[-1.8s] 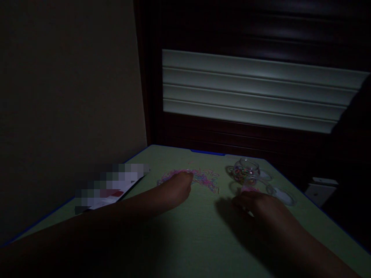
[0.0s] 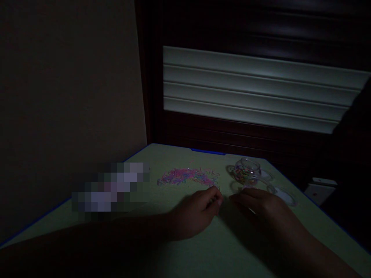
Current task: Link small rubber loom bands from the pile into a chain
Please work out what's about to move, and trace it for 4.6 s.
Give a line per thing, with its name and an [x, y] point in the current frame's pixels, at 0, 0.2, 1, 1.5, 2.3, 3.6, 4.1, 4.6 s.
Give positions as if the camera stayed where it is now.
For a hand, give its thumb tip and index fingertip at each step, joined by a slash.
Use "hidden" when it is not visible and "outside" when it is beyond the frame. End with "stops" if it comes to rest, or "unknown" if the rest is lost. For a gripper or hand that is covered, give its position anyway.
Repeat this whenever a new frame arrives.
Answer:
small rubber loom band: [225, 198] [227, 199] [226, 199] [228, 199] [258, 182] hidden hidden hidden
left hand: [221, 201]/[221, 207] [224, 204]/[222, 205] [220, 202]/[221, 206] [222, 205]/[222, 207] [220, 204]/[221, 207] [213, 202]/[215, 207] [190, 187]/[191, 190] [188, 186]/[193, 187]
right hand: [243, 207]/[236, 213] [243, 207]/[236, 213] [242, 210]/[236, 216] [242, 208]/[238, 214] [274, 194]/[266, 194] [250, 208]/[242, 215] stops

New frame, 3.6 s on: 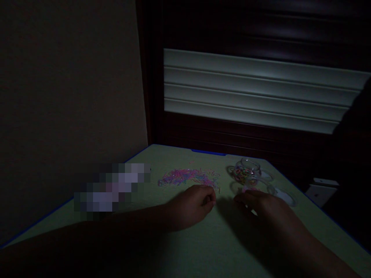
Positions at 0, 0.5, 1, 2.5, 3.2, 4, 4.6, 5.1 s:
small rubber loom band: hidden hidden hidden [225, 199] [227, 201] [239, 189] [257, 183] [257, 184]
left hand: [213, 203]/[215, 207] [190, 188]/[191, 190] [188, 186]/[193, 188] [219, 210]/[218, 212] stops
right hand: [249, 208]/[241, 215] [250, 209]/[242, 215] [248, 208]/[242, 216] [237, 208]/[236, 215] [244, 211]/[235, 215] [248, 196]/[244, 201] [273, 194]/[267, 197] [274, 195]/[267, 196]

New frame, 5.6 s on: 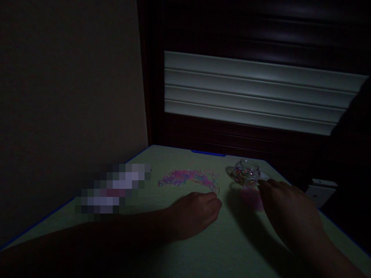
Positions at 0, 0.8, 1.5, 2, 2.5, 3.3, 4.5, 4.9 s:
left hand: [218, 212]/[217, 213] [214, 209]/[213, 211] [184, 188]/[181, 189] [183, 184]/[181, 187] [181, 180]/[181, 188] [182, 185]/[181, 189] [189, 179]/[186, 186] [208, 193]/[208, 199]
right hand: [270, 194]/[262, 193] [236, 214]/[237, 220] [235, 215]/[234, 222] [234, 214]/[232, 220] [234, 215]/[234, 220] [235, 215]/[233, 220] [234, 214]/[235, 221] [240, 207]/[234, 209]

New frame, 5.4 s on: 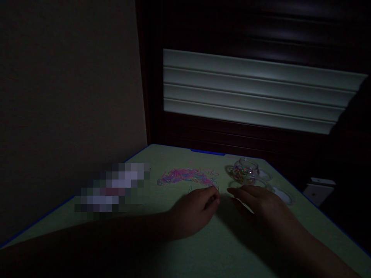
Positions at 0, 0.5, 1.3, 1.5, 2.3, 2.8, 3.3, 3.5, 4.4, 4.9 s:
small rubber loom band: [220, 195] [222, 195] [224, 198] [225, 198] [249, 182] [254, 183] hidden hidden hidden hidden
left hand: [217, 201]/[218, 205] [217, 203]/[221, 206] [218, 206]/[222, 208] [218, 205]/[222, 208] [219, 207]/[222, 210] [219, 207]/[222, 211] [218, 207]/[221, 211] [218, 207]/[221, 211] [218, 209]/[222, 212] [197, 189]/[197, 196]
right hand: [240, 201]/[227, 195] [240, 208]/[226, 204] [239, 206]/[231, 210] [241, 207]/[233, 211] [256, 190]/[253, 190] [269, 193]/[261, 193] [270, 193]/[258, 188] [268, 193]/[258, 187] [244, 207]/[242, 214] [244, 206]/[241, 214]

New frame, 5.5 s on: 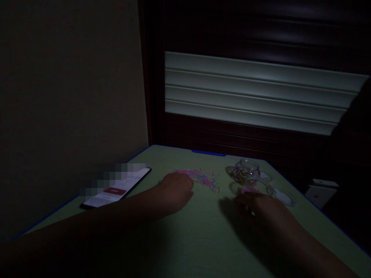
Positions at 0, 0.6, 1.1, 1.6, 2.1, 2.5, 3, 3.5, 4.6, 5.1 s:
small blue rubber loom band: hidden hidden hidden [225, 199] [223, 197] [225, 201] [227, 199] [227, 199] [258, 181] [259, 183]
left hand: [192, 192]/[187, 194] [189, 196]/[192, 197] [190, 193]/[196, 191] [211, 211]/[219, 209] [216, 211]/[220, 211] [217, 212]/[220, 212] [215, 210]/[220, 210] [215, 209]/[220, 209] [216, 210]/[217, 212] [216, 210]/[217, 212]
right hand: [245, 209]/[242, 216] [242, 208]/[240, 216] [242, 206]/[240, 216] [243, 204]/[240, 212] [232, 211]/[225, 207] [236, 211]/[233, 216] [240, 210]/[236, 215] [240, 205]/[236, 214] [275, 193]/[269, 195] [275, 194]/[269, 196]

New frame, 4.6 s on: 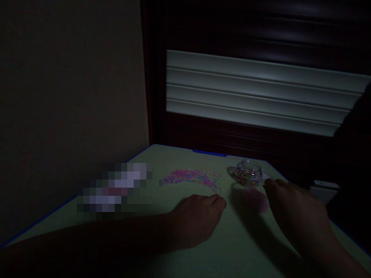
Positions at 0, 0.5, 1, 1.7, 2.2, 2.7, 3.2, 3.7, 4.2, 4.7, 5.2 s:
left hand: [218, 211]/[219, 214] [218, 212]/[219, 214] [218, 211]/[219, 214] [219, 213]/[220, 215] [214, 208]/[214, 211] [191, 184]/[194, 186] [186, 180]/[190, 180] [186, 180]/[191, 181] [187, 180]/[192, 179] [193, 186]/[197, 186] [196, 187]/[199, 189]
right hand: [278, 195]/[272, 196] [279, 196]/[272, 198] [279, 196]/[271, 197] [249, 204]/[245, 206] [240, 213]/[240, 222] stops

